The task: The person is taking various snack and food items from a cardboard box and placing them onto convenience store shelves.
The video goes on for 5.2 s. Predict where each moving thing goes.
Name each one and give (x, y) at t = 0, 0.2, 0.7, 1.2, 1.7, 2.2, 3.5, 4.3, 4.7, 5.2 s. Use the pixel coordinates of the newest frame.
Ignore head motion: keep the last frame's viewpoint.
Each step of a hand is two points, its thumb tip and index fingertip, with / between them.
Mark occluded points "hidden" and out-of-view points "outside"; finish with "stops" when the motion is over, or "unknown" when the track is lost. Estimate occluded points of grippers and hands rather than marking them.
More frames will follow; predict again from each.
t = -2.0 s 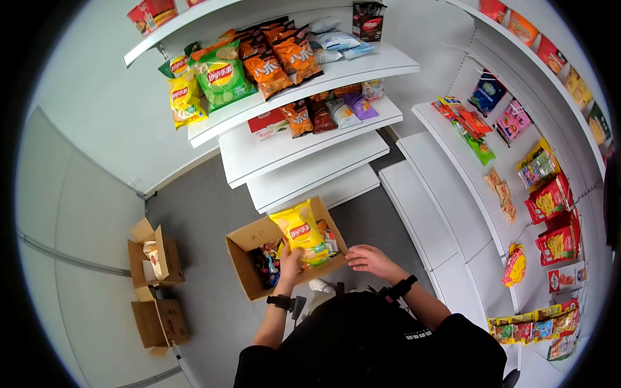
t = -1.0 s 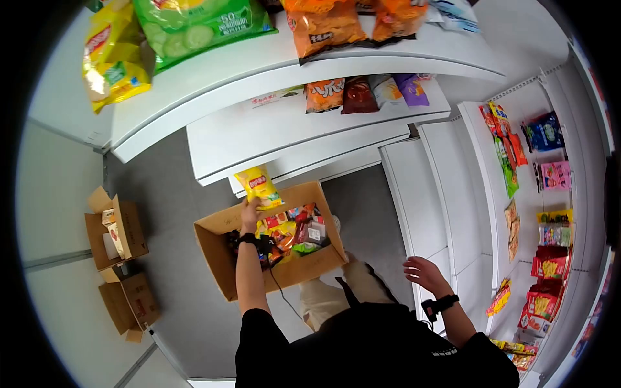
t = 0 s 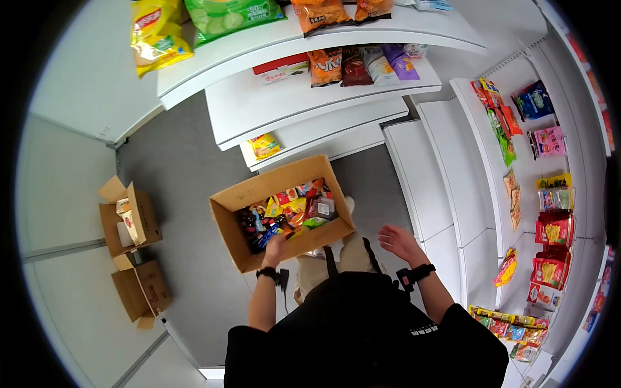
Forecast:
yellow Lay's chip bag: (296, 206) (296, 206) (296, 206) (296, 206) (296, 206) (296, 206) (278, 232) (287, 221) (298, 137) (290, 128)
left hand: (281, 233)/(283, 236) (272, 266)/(277, 264) (285, 293)/(288, 290) (287, 279)/(290, 278) (256, 263)/(263, 261) (272, 266)/(279, 264) (267, 237)/(273, 233) (285, 236)/(279, 223) (270, 234)/(260, 225) (276, 240)/(269, 235)
right hand: (392, 226)/(384, 228) (376, 228)/(369, 231) (378, 257)/(370, 259) (378, 272)/(371, 275) (299, 211)/(304, 218) (297, 200)/(299, 202) (294, 227)/(289, 229) (291, 225)/(292, 221) (299, 143)/(299, 140) (292, 125)/(294, 124)

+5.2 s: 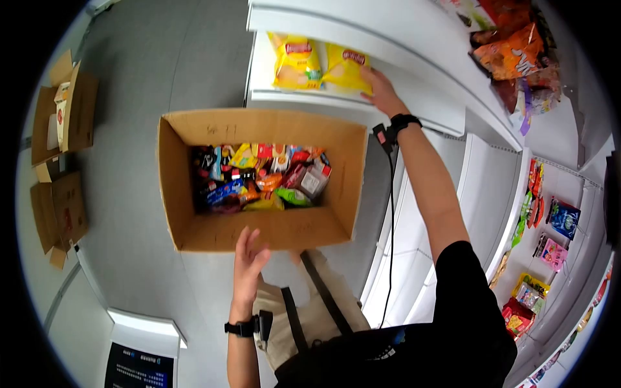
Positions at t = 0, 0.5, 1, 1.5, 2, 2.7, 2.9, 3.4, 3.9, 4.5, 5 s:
yellow Lay's chip bag: (244, 157) (244, 157) (244, 157) (239, 155) (246, 158) (266, 220) (279, 233) (302, 262) (384, 146) (391, 77) (388, 75)
left hand: (267, 253)/(249, 230) (259, 254)/(254, 239) (213, 260)/(222, 252) (193, 267)/(208, 262) (201, 262)/(214, 258) (258, 264)/(222, 231) (259, 263)/(243, 239) (277, 254)/(277, 245) (267, 244)/(261, 229) (260, 260)/(258, 251) (248, 256)/(247, 247)
right hand: (366, 68)/(362, 68) (368, 170)/(363, 172) (277, 190)/(286, 195) (229, 162)/(233, 154) (239, 167)/(242, 168) (308, 216)/(295, 221) (327, 220)/(312, 225) (340, 261)/(333, 227) (405, 167)/(399, 156) (404, 91)/(399, 88) (372, 100)/(371, 104)

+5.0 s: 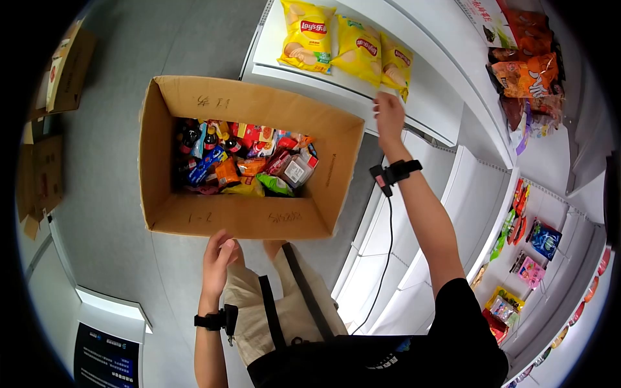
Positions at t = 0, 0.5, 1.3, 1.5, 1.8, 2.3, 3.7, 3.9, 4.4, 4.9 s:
red and yellow snack box: (246, 133) (246, 133) (240, 131) (243, 132) (238, 166) (262, 290) hidden hidden hidden hidden
left hand: (228, 241)/(227, 232) (200, 242)/(204, 234) (168, 245)/(179, 239) (171, 247)/(180, 242) (182, 257)/(188, 246) (232, 350)/(215, 302) unknown
right hand: (380, 94)/(377, 98) (293, 137)/(291, 143) (240, 127)/(251, 118) (247, 130)/(267, 122) (247, 154)/(252, 162) (319, 324)/(309, 262) unknown

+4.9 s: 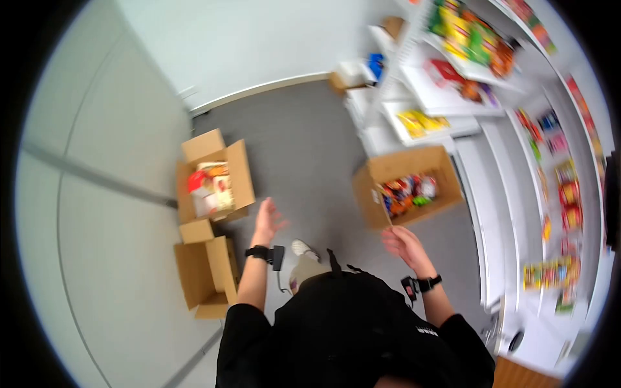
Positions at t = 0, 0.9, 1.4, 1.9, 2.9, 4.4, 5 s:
red and white biscuit pack: hidden hidden hidden (453, 174) (422, 181) (534, 178) (509, 145)
left hand: (269, 199)/(271, 203) (416, 228)/(412, 233) (459, 200)/(454, 205) (442, 186)/(439, 190) (420, 190)/(411, 190) (532, 185)/(527, 181) (509, 155)/(505, 155)
right hand: (396, 229)/(388, 229) (483, 291)/(478, 288) (506, 251)/(502, 249) (491, 198)/(488, 199) (481, 210)/(479, 210) (536, 187)/(529, 184) (516, 155)/(508, 150)

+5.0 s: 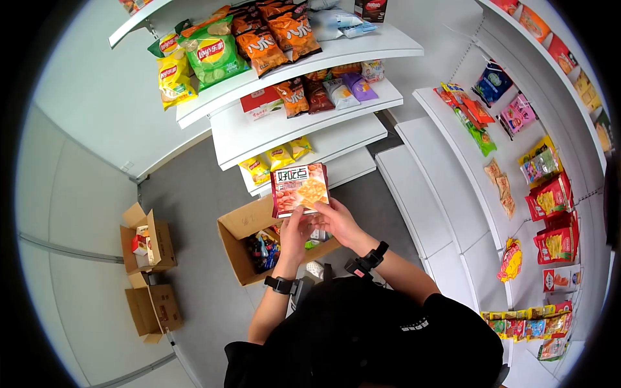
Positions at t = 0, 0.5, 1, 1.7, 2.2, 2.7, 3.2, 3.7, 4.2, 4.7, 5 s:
red and white biscuit pack: (300, 189) (257, 116) hidden hidden hidden hidden hidden hidden hidden hidden hidden
green snack packet: (312, 243) (312, 243) (312, 243) (312, 243) (312, 243) (312, 243) (312, 243) (312, 243) (308, 242) (298, 232) (286, 223)
left hand: (298, 209)/(303, 208) (257, 128)/(262, 129) (252, 102)/(254, 100) (266, 106)/(267, 105) (271, 209)/(274, 206) (283, 276)/(287, 272) (287, 296)/(292, 291) (269, 293)/(275, 291) (287, 302)/(293, 302) (281, 287)/(287, 287) (271, 266)/(264, 264)
right hand: (318, 204)/(315, 195) (351, 148)/(344, 151) (352, 113)/(343, 120) (363, 119)/(352, 127) (358, 163)/(346, 171) (357, 199)/(347, 207) (351, 222)/(345, 232) (305, 230)/(312, 239) (306, 234)/(304, 239) (305, 222)/(301, 232) (294, 212)/(293, 224)

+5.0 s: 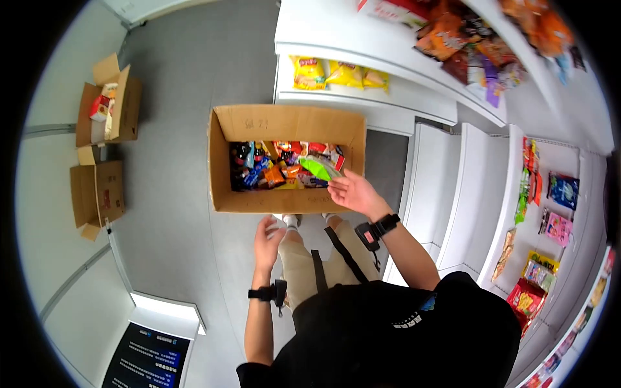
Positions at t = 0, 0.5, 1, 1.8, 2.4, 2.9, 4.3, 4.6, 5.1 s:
green snack packet: (319, 169) (362, 234) (417, 274) (498, 277) (530, 228) (527, 212) stops
left hand: (284, 229)/(271, 217) (340, 251)/(338, 218) (407, 263)/(404, 255) (508, 275)/(502, 273) (528, 218)/(523, 212) (528, 196)/(522, 191) (516, 198)/(509, 194) (511, 212)/(504, 207) (444, 264)/(436, 258)
right hand: (346, 169)/(331, 179) (396, 255)/(364, 254) (473, 283)/(454, 270) (496, 299)/(491, 289) (530, 238)/(528, 235) (531, 220)/(527, 218) (525, 239)/(518, 236) (515, 243)/(508, 238) (493, 258)/(484, 255)

